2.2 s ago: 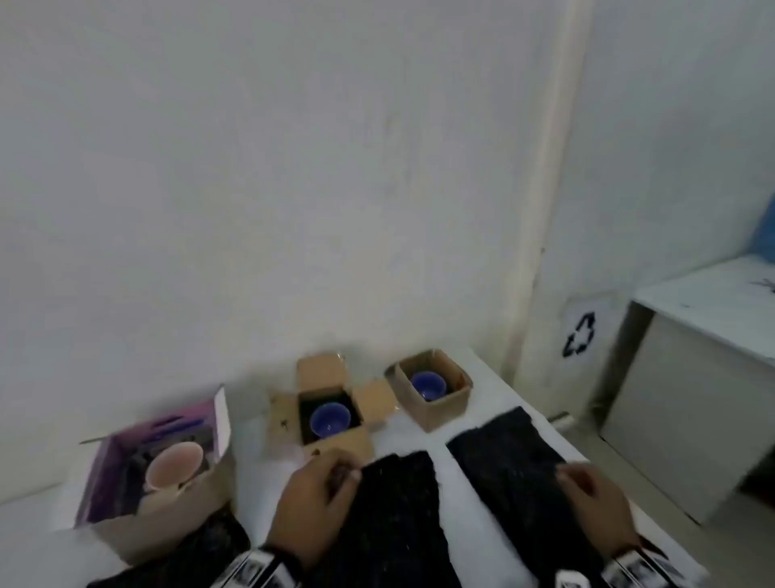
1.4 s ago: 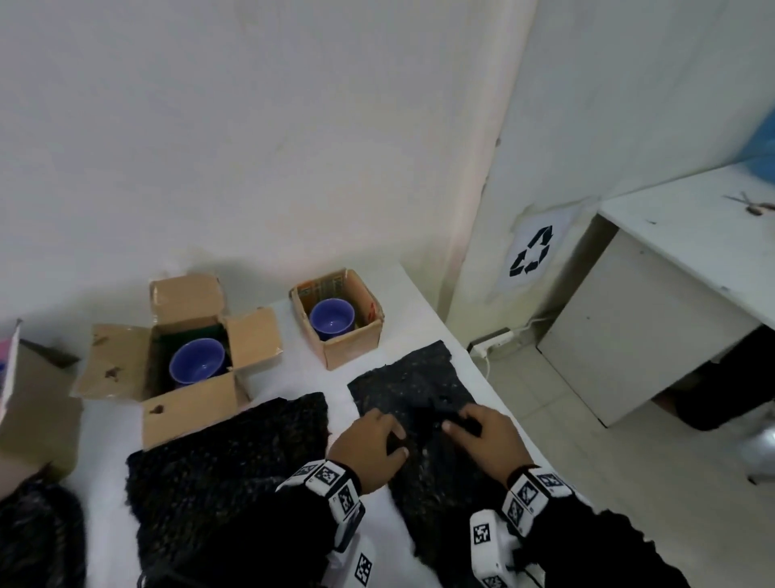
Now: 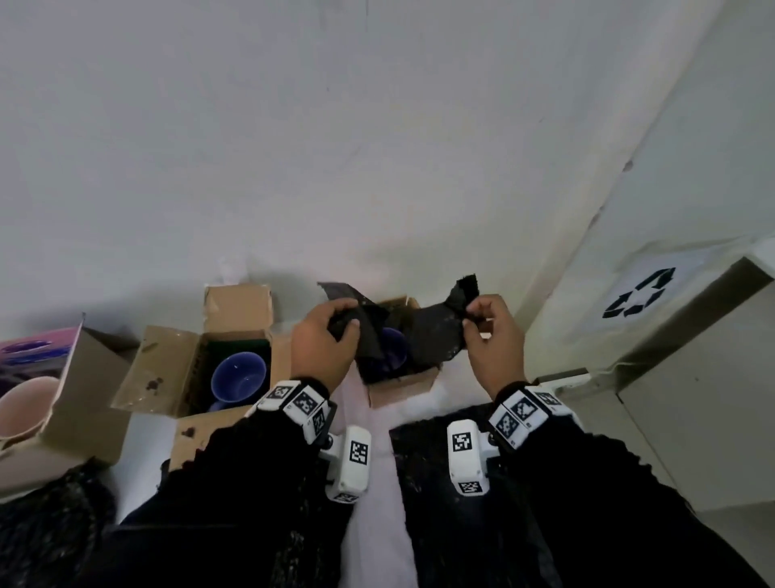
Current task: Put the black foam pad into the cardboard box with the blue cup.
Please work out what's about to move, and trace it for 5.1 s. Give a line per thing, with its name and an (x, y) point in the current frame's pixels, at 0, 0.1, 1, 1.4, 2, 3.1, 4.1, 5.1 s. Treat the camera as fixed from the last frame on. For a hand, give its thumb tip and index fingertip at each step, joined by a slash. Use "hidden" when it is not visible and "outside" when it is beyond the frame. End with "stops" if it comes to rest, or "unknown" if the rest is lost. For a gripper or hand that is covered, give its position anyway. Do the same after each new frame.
black foam pad: (418, 330) (405, 314) (380, 334) (384, 333) (387, 332) (388, 328) (408, 332) (408, 332)
black foam pad: (436, 473) (436, 473) (436, 473) (436, 473) (436, 473) (436, 473) (452, 461) (425, 394)
left hand: (356, 322)/(355, 304) (367, 322)/(353, 292) (359, 334)/(359, 331) (361, 331)/(369, 310) (369, 357)/(356, 336) (382, 401)/(356, 366) (427, 505)/(421, 488) (420, 439)/(399, 381)
right hand: (470, 324)/(468, 312) (459, 313)/(449, 298) (399, 348)/(400, 333) (413, 344)/(406, 338) (414, 360)/(413, 334) (416, 340)/(416, 337) (464, 497)/(474, 487) (424, 452)/(469, 415)

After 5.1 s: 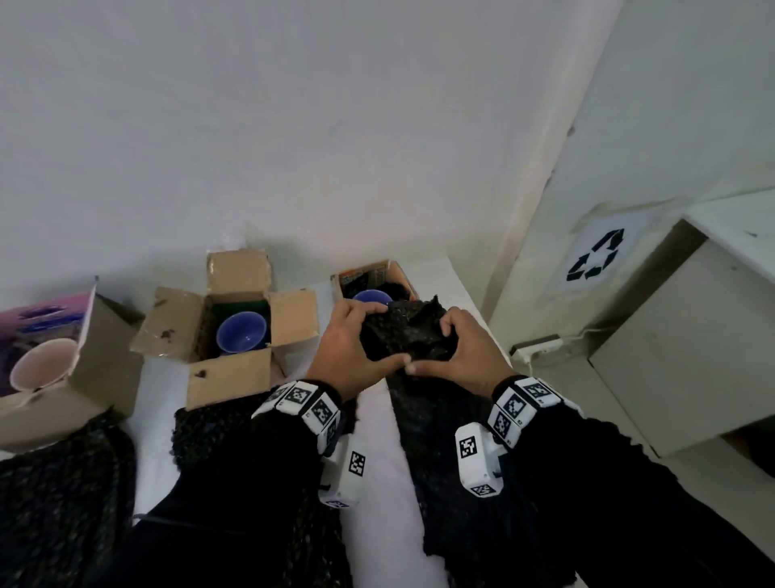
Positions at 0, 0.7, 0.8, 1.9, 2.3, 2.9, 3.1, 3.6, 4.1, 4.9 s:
black foam pad: (409, 332) (379, 318) (379, 322) (383, 324) (384, 323) (384, 324) (392, 322) hidden hidden hidden
black foam pad: (436, 443) (436, 443) (436, 443) (436, 443) (436, 443) (436, 443) (436, 443) (443, 420) (414, 369) (382, 294)
left hand: (405, 356)/(386, 312) (348, 325)/(364, 317) (359, 327)/(361, 332) (349, 346)/(360, 340) (352, 338)/(367, 318) (352, 345)/(375, 323) (349, 343)/(378, 319) (404, 373)/(402, 358) (383, 370)/(381, 365) (348, 289)/(350, 275)
right hand: (410, 366)/(446, 336) (409, 314)/(397, 312) (403, 324)/(399, 325) (406, 334)/(405, 332) (416, 331)/(397, 318) (420, 339)/(395, 322) (429, 344)/(423, 330) (460, 409)/(458, 397) (436, 338)/(431, 335) (415, 282)/(411, 273)

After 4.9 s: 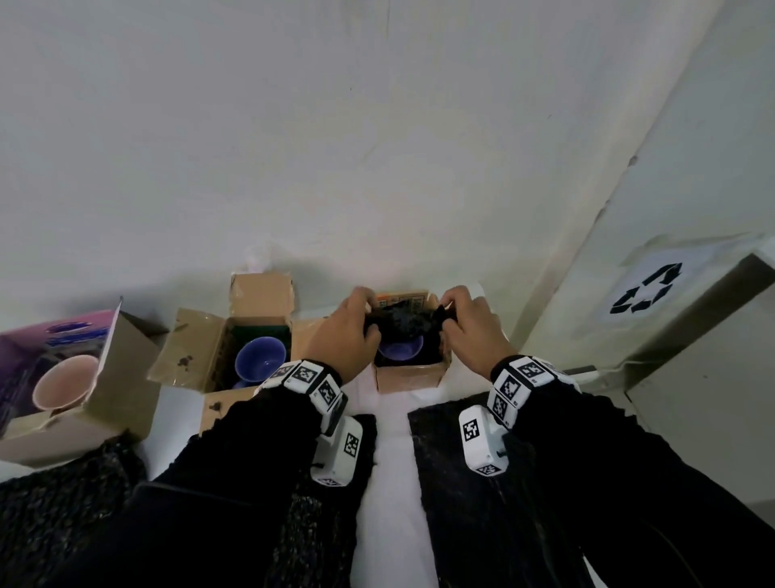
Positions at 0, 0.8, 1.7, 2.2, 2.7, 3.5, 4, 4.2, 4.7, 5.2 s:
black foam pad: (458, 491) (458, 491) (458, 491) (458, 491) (458, 491) (471, 483) (448, 427) (453, 399) (425, 404) (412, 373)
left hand: (373, 327)/(376, 310) (378, 315)/(381, 313) (371, 326)/(378, 317) (389, 332)/(373, 334) (395, 363)/(373, 353) (431, 437)/(427, 435) (461, 475)/(425, 421) (422, 435)/(424, 434) (417, 446)/(414, 401) (384, 401)/(381, 376)
right hand: (446, 321)/(443, 311) (431, 315)/(417, 308) (433, 345)/(429, 321) (433, 346)/(440, 349) (431, 338)/(436, 337) (461, 475)/(464, 440) (480, 408)/(474, 389) (495, 393)/(492, 367) (446, 455)/(454, 435) (428, 395)/(437, 381)

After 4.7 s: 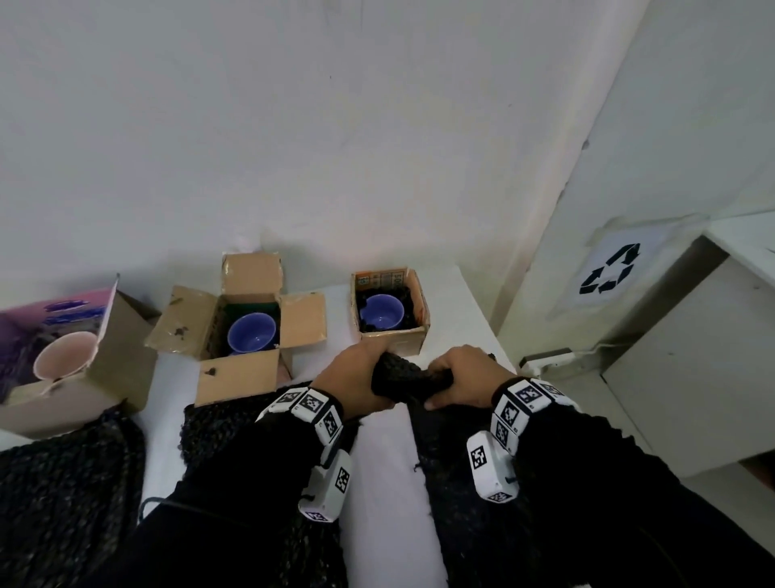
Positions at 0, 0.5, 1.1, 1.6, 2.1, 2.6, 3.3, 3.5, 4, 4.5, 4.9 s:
black foam pad: (409, 379) (396, 346) (384, 315) (372, 322) (367, 315) (372, 309) stops
left hand: (397, 397)/(394, 359) (368, 362)/(365, 342) (356, 311)/(365, 303) (370, 324)/(363, 323) (365, 316)/(365, 304) (361, 320)/(363, 316) (363, 309)/(368, 294) (352, 317)/(361, 311) (365, 313)/(358, 288) (362, 317)/(361, 308) (364, 318)/(350, 297)
right hand: (424, 405)/(431, 388) (407, 353)/(415, 341) (423, 309)/(410, 310) (401, 320)/(407, 322) (401, 306)/(396, 301) (392, 312)/(383, 291) (390, 306)/(376, 289) (390, 307)/(375, 290) (389, 312)/(376, 292) (390, 309)/(374, 291) (388, 310)/(381, 294)

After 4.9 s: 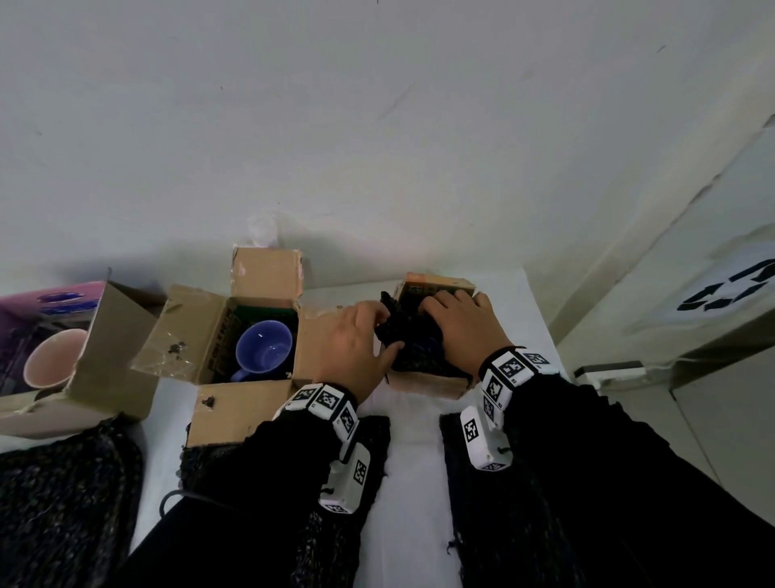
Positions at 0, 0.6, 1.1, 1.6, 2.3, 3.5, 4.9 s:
black foam pad: (414, 337) (417, 342) (414, 342) (411, 340) (435, 370) (443, 368) (440, 362)
black foam pad: (494, 516) (494, 516) (494, 516) (494, 516) (494, 516) (494, 516) (519, 537)
left hand: (399, 346)/(383, 317) (386, 341)/(394, 324) (402, 378)/(391, 350) (391, 379)/(391, 360) (384, 392)/(408, 378) (405, 367)/(416, 358) (460, 443)/(475, 421)
right hand: (430, 332)/(423, 310) (437, 337)/(424, 325) (426, 330)/(397, 308) (418, 334)/(405, 316) (440, 398)/(444, 382) (458, 382)/(471, 373) (527, 435)/(540, 411)

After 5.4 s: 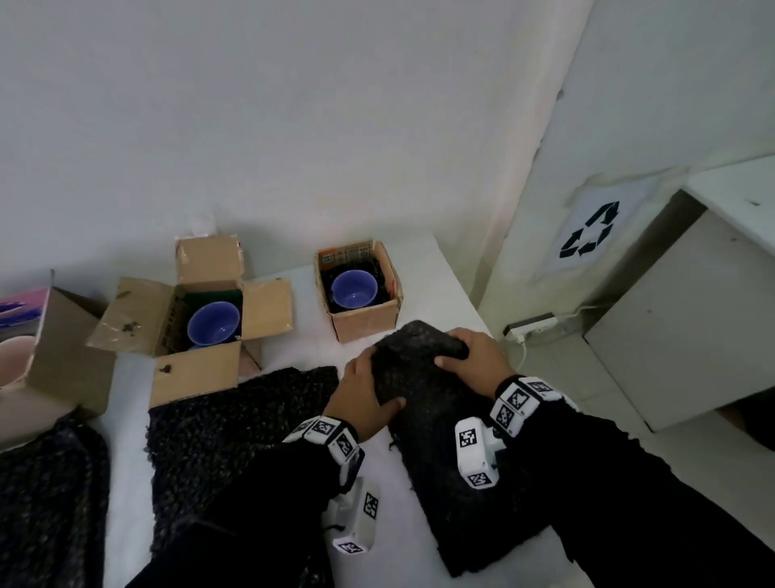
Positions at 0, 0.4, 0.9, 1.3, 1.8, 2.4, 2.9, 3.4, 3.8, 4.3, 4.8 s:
black foam pad: (451, 436) (398, 336) (358, 277) (357, 308) (363, 317) (362, 318) (361, 307) (365, 308) (356, 287) (352, 277) (350, 276)
left hand: (406, 400)/(378, 346) (358, 318)/(354, 320) (312, 259)/(295, 253) (332, 284)/(324, 257) (341, 283)/(335, 266) (340, 278)/(335, 275) (331, 282)/(323, 281) (350, 328)/(327, 338) (319, 283)/(312, 271) (351, 302)/(334, 310) (341, 328)/(336, 328)
right hand: (437, 360)/(441, 344) (412, 265)/(419, 264) (393, 216)/(399, 203) (380, 259)/(372, 246) (385, 269)/(373, 263) (361, 264)/(367, 272) (366, 256)/(379, 245) (401, 303)/(411, 305) (396, 264)/(391, 253) (362, 300)/(390, 312) (360, 310)/(378, 311)

